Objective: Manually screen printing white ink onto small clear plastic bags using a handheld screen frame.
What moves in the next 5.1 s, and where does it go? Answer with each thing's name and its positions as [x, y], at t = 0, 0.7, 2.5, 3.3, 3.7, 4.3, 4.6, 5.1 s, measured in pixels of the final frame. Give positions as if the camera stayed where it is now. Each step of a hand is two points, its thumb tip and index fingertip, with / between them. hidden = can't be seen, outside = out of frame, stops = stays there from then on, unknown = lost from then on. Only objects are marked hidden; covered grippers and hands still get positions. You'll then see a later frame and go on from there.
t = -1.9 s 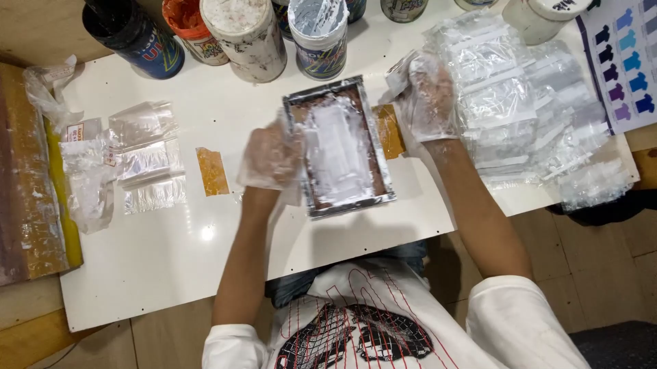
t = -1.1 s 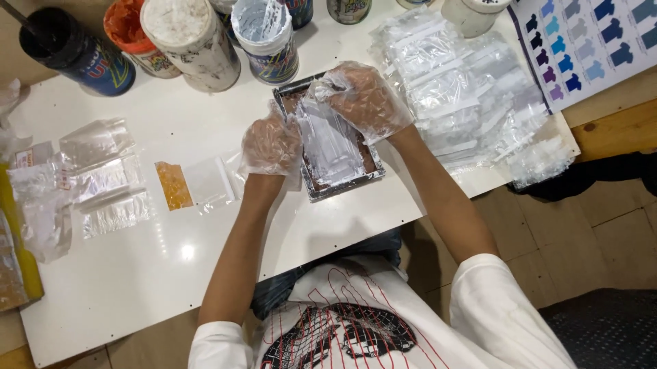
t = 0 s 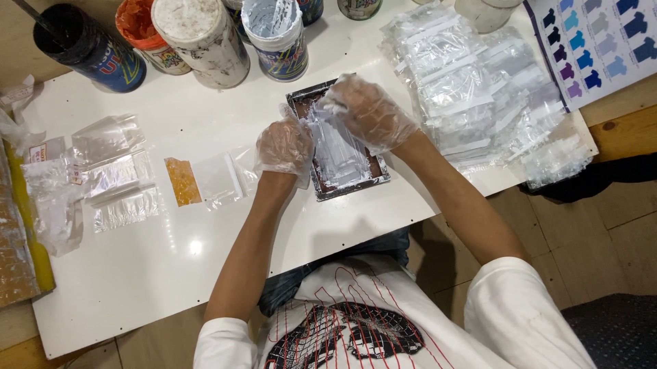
small ink-stained screen frame: [338, 137] [340, 136] [339, 139] [342, 134] [377, 103] [401, 82] [344, 138] [297, 229]
small card squeegee: [326, 103] [322, 116] [348, 100] [357, 92] [401, 53] [430, 20] [356, 76] [259, 201]
left hand: [308, 132]/[299, 141] [310, 130]/[302, 144] [306, 132]/[299, 139] [294, 149]/[273, 105] [290, 150]/[270, 103] [287, 139]/[270, 105] [242, 110]/[237, 101] [220, 129]/[229, 126]
right hand: [331, 110]/[327, 102] [331, 119]/[325, 113] [377, 83]/[339, 87] [361, 111]/[371, 102] [408, 80]/[417, 80] [412, 76]/[421, 72] [353, 130]/[351, 115] [278, 201]/[258, 196]

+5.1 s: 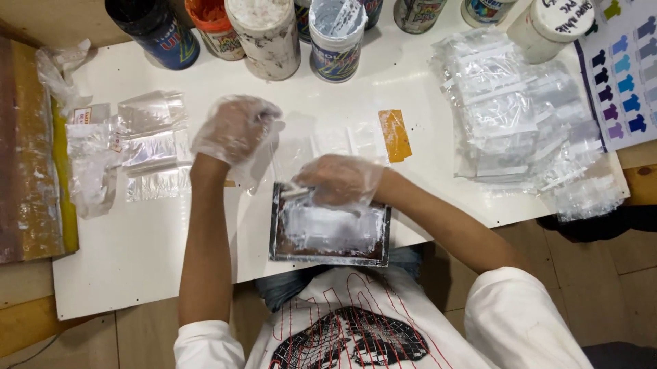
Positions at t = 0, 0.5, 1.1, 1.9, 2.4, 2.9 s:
strip of clear plastic bags with white print: [308, 147] [304, 141] [314, 138] [345, 114] [430, 99] [509, 83]
left hand: [270, 117]/[278, 115] [281, 140]/[277, 143] [287, 114]/[287, 115] [315, 109]/[313, 96] [396, 109]/[397, 93] [481, 101]/[471, 87]
right hand: [315, 195]/[296, 188] [300, 202]/[291, 187] [348, 174]/[332, 173] [403, 78]/[369, 82] outside outside

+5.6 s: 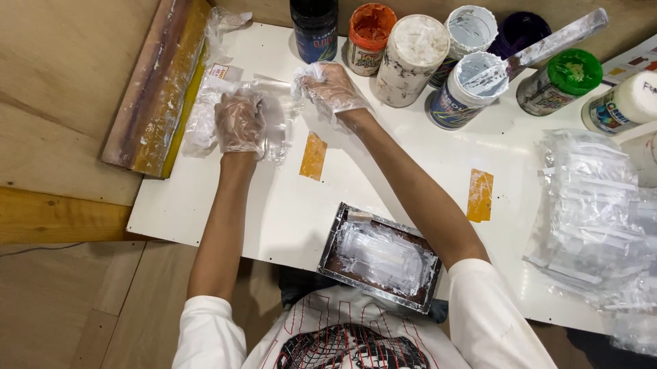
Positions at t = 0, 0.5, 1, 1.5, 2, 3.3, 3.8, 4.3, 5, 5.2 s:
strip of clear plastic bags: [275, 118] [290, 121] [288, 118] [291, 106] [288, 87] [300, 36] [300, 44] [348, 77] [351, 135] [352, 143]
left hand: [219, 103]/[227, 93] [270, 99]/[266, 101] [260, 92]/[253, 96] [260, 80]/[239, 82] [239, 87]/[241, 88] [275, 97]/[237, 84] [247, 55]/[213, 46] [262, 75]/[320, 70] [306, 84]/[308, 67] [339, 137]/[339, 91]
right hand: [301, 79]/[318, 83] [303, 90]/[300, 97] [293, 103]/[299, 98] [294, 96]/[292, 89] [343, 54]/[309, 63] [357, 16]/[324, 68] [375, 15]/[329, 41] [409, 43]/[364, 39] [367, 107]/[358, 114] [367, 122]/[369, 132]

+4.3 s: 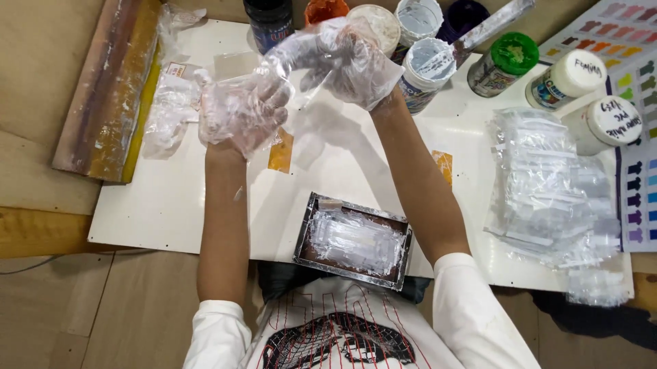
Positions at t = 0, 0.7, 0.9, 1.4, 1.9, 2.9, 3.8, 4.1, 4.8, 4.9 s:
strip of clear plastic bags: [293, 72] [305, 129] [306, 137] [331, 152] [366, 157] [396, 107] [355, 127] [361, 136] [366, 159] [366, 158]
left hand: [210, 74]/[268, 67] [251, 80]/[254, 63] [293, 132]/[289, 87] [308, 138]/[314, 110] [328, 140]/[333, 117] [406, 130]/[405, 91] [316, 88]/[273, 63] [308, 125]/[274, 91] [307, 151]/[294, 120] [306, 152]/[293, 121]
right hand: [349, 36]/[307, 34] [319, 101]/[311, 108] [320, 115]/[323, 125] [373, 142]/[366, 131] [418, 160]/[416, 155] [410, 109]/[409, 98] [415, 152]/[408, 130] [426, 144]/[425, 127] [420, 150]/[420, 137] [418, 149]/[418, 137]

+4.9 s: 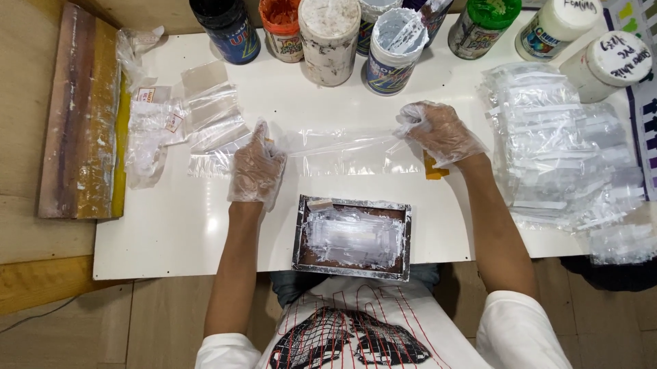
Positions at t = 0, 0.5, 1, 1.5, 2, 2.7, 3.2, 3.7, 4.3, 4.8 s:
small ink-stained screen frame: [352, 238] [352, 238] [352, 238] [352, 238] [352, 238] [352, 238] [352, 238] [357, 239] [275, 125] [271, 115]
small card squeegee: [320, 204] [320, 204] [320, 204] [320, 204] [320, 204] [332, 183] [364, 124] [379, 112] [411, 89] [363, 94]
left hand: [286, 156]/[266, 127] [281, 156]/[261, 129] [282, 156]/[264, 130] [274, 148]/[256, 126] [274, 139]/[265, 125] [296, 153]/[289, 159] [341, 192]/[326, 186] [315, 179]/[322, 179] [245, 142]/[243, 152] [247, 145]/[238, 125]
right hand: [401, 130]/[399, 118] [402, 132]/[401, 125] [413, 135]/[410, 130] [443, 95]/[445, 104] [370, 141]/[370, 157] [339, 178]/[331, 175] [371, 126]/[369, 129] [389, 109]/[391, 110] [423, 94]/[427, 94] [370, 90]/[376, 82]

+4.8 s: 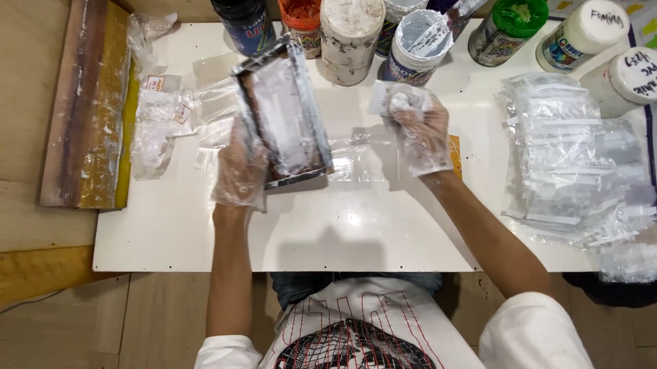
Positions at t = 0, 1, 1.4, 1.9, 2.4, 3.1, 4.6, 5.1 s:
small ink-stained screen frame: [282, 113] [248, 117] [290, 148] [290, 149] stops
small card squeegee: [382, 98] [357, 97] [350, 109] [343, 116] [340, 118] [291, 123] [280, 170] [295, 145]
left hand: [258, 143]/[249, 121] [230, 129]/[223, 130] [262, 142]/[247, 122] [270, 140]/[248, 143] [268, 142]/[242, 134] [270, 139]/[256, 145] [263, 137]/[253, 141] [264, 139]/[253, 133]
right hand: [390, 95]/[397, 87] [365, 89]/[367, 95] [361, 97]/[364, 104] [354, 106]/[355, 113] [354, 111]/[356, 117] [287, 118]/[297, 133] [320, 174]/[287, 160] [294, 159]/[292, 160]

